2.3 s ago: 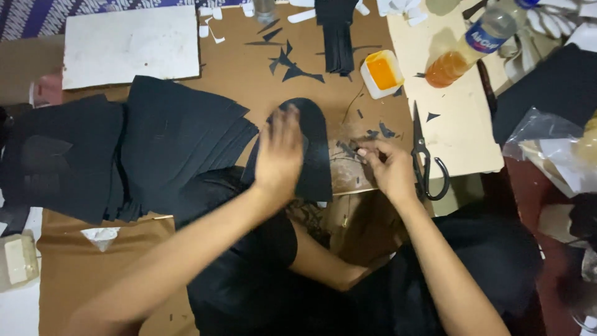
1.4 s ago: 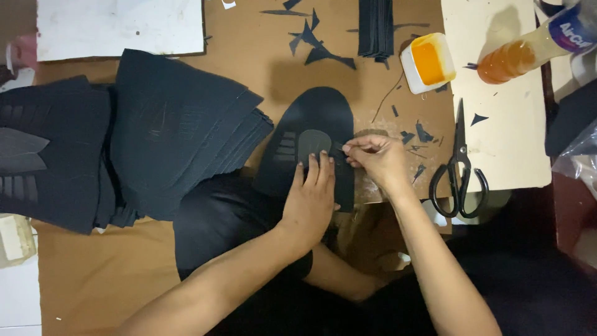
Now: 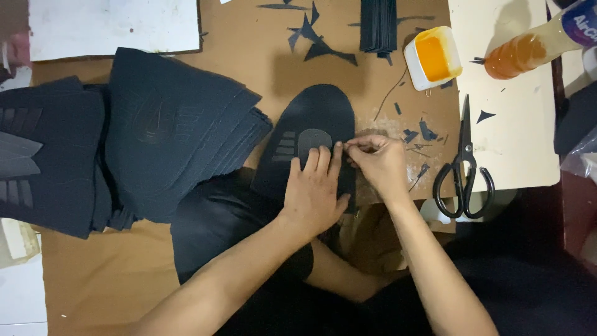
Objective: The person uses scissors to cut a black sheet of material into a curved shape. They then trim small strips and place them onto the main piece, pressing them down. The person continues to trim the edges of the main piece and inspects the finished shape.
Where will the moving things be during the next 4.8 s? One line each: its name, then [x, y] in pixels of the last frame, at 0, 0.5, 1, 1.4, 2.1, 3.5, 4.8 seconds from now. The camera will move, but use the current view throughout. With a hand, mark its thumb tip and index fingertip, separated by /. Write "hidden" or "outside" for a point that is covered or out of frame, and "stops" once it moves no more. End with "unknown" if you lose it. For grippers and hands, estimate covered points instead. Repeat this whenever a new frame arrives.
small black strip: hidden hidden hidden hidden [409, 138] [338, 153] [340, 154]
left hand: [348, 200]/[338, 148] [322, 171]/[336, 148] [319, 172]/[334, 149] [320, 165]/[335, 147] [314, 130]/[286, 112] [302, 191]/[321, 162] [319, 184]/[332, 155]
right hand: [349, 149]/[347, 144] [353, 144]/[354, 143] [346, 143]/[357, 144] [347, 146]/[363, 142] [413, 142]/[415, 137] [342, 158]/[348, 154] [344, 158]/[354, 162]

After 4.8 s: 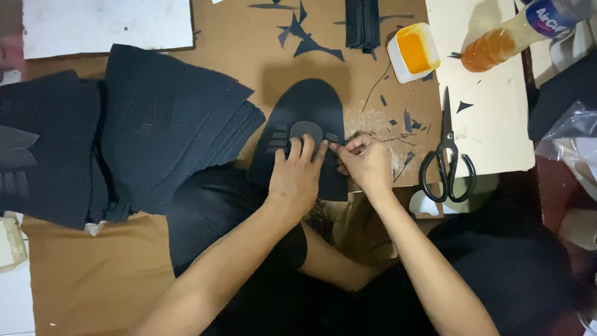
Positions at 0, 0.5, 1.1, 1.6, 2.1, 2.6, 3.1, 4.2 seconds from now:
small black strip: hidden hidden hidden [408, 119] [400, 127] [338, 140] [330, 152] [329, 151]
left hand: [312, 174]/[323, 145] [317, 169]/[323, 146] [303, 160]/[309, 149] [303, 159]/[308, 147] [320, 140]/[317, 140] [334, 142]/[331, 141] [304, 156]/[311, 153] [306, 175]/[322, 151]
right hand: [335, 148]/[344, 152] [338, 149]/[345, 150] [371, 150]/[373, 140] [400, 125]/[410, 121] [406, 126]/[406, 120] [345, 145]/[344, 136] [334, 156]/[338, 152] [334, 153]/[335, 150]

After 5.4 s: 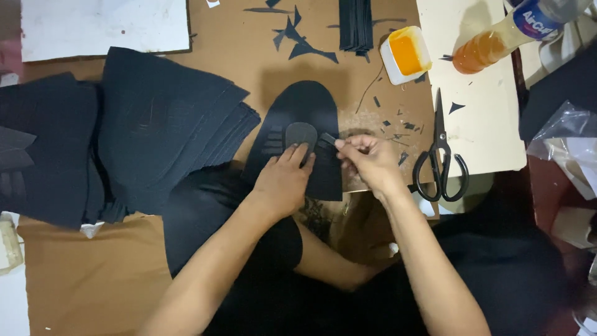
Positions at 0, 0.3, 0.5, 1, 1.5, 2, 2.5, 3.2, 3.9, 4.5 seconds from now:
black curved shoe upper with strips: [298, 139] [298, 139] [298, 139] [298, 139] [298, 139] [298, 139] [298, 139] [304, 147] [306, 142] [338, 135]
small black strip: [321, 151] [323, 151] [323, 151] [324, 152] [324, 152] [342, 136] stops
small black strip: hidden hidden hidden hidden hidden hidden hidden hidden [371, 142] [416, 127]
left hand: [302, 189]/[311, 158] [301, 195]/[309, 157] [301, 198]/[310, 158] [301, 196]/[314, 153] [303, 186]/[318, 153] [307, 184]/[319, 153] [311, 183]/[318, 153] [283, 121]/[270, 106] [298, 115]/[281, 111] [320, 90]/[316, 102]
right hand: [339, 146]/[340, 147] [332, 156]/[332, 157] [334, 156]/[332, 156] [333, 155]/[331, 156] [333, 155]/[331, 156] [335, 150]/[345, 158] [332, 154]/[345, 171] [419, 140]/[419, 132] [377, 152]/[384, 132] [426, 131]/[417, 128]

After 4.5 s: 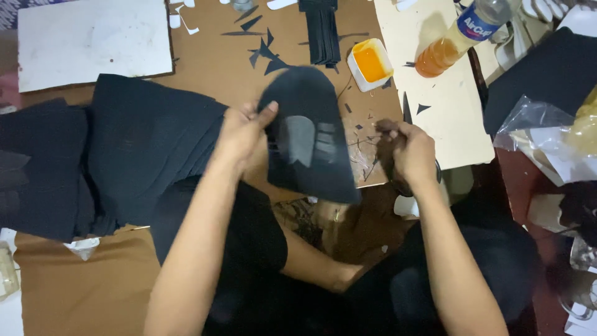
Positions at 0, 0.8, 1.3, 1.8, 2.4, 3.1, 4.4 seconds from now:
black curved shoe upper with strips: [306, 138] [292, 136] [292, 136] [292, 136] [292, 136] [292, 136] [298, 140]
black scissors: [410, 140] [410, 140] [410, 140] [410, 140] [410, 140] [410, 140] [378, 214]
small black strip: [382, 128] [318, 147] stops
left hand: [286, 99]/[285, 110] [309, 189]/[307, 159] [307, 187]/[306, 158] [322, 190]/[312, 150] [324, 188]/[314, 149] [315, 164]/[312, 134] [286, 101]/[270, 93]
right hand: [392, 131]/[384, 129] [323, 148]/[329, 143] [321, 148]/[326, 144] [323, 147]/[326, 143] [331, 146]/[337, 149] [375, 132]/[388, 138] [371, 230]/[374, 234]

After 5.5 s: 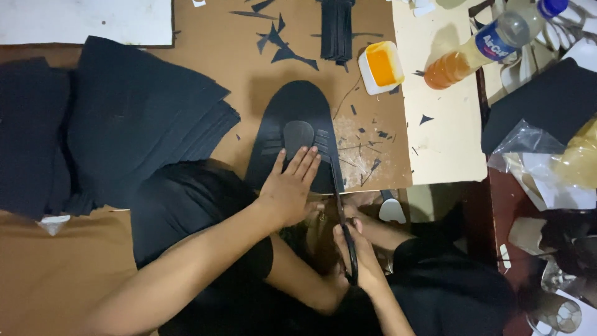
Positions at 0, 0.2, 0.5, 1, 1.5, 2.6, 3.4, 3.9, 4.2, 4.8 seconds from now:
black scissors: [343, 222] [343, 219] [345, 205] [344, 194] [343, 192] [393, 182] [405, 161] stops
left hand: [322, 203]/[318, 155] [312, 200]/[322, 157] [320, 169]/[321, 129] [323, 168]/[316, 134] [322, 168]/[318, 135] [322, 159]/[320, 128] [317, 174]/[322, 143] [324, 184]/[332, 152] [291, 132]/[303, 103] [238, 170]/[241, 159]
right hand: [337, 227]/[335, 245] [340, 226]/[342, 245] [338, 213]/[338, 228] [330, 196]/[332, 214] [318, 189]/[328, 218] [379, 192]/[387, 206] [343, 179]/[333, 162] [333, 189]/[331, 169] [335, 158]/[335, 136] [346, 139]/[356, 111]

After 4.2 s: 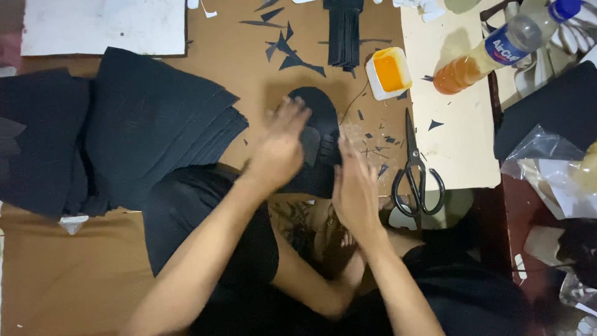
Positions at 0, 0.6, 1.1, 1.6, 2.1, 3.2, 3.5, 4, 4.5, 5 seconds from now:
black curved shoe upper with strips: [306, 146] [296, 153] [296, 153] [296, 153] [296, 153] [98, 71] outside outside stops
black curved shoe upper without strips: [154, 112] [154, 112] [154, 112] [154, 112] [154, 112] [154, 112] [154, 112] [154, 112] [77, 56] [345, 219]
left hand: [296, 138]/[307, 109] [243, 175]/[247, 164] [211, 191]/[233, 199] [219, 179]/[248, 195] [254, 177]/[259, 174] [13, 104]/outside outside [194, 135]/[143, 93] [60, 113]/[51, 69] [249, 206]/[213, 128]
right hand: [339, 164]/[339, 142] [349, 145]/[360, 117] [257, 87]/[313, 6] [275, 51]/outside [286, 139]/[311, 106] [341, 242]/[351, 229] [333, 244]/[333, 241] [334, 253]/[332, 246] [338, 259]/[336, 252] [414, 229]/[405, 206]

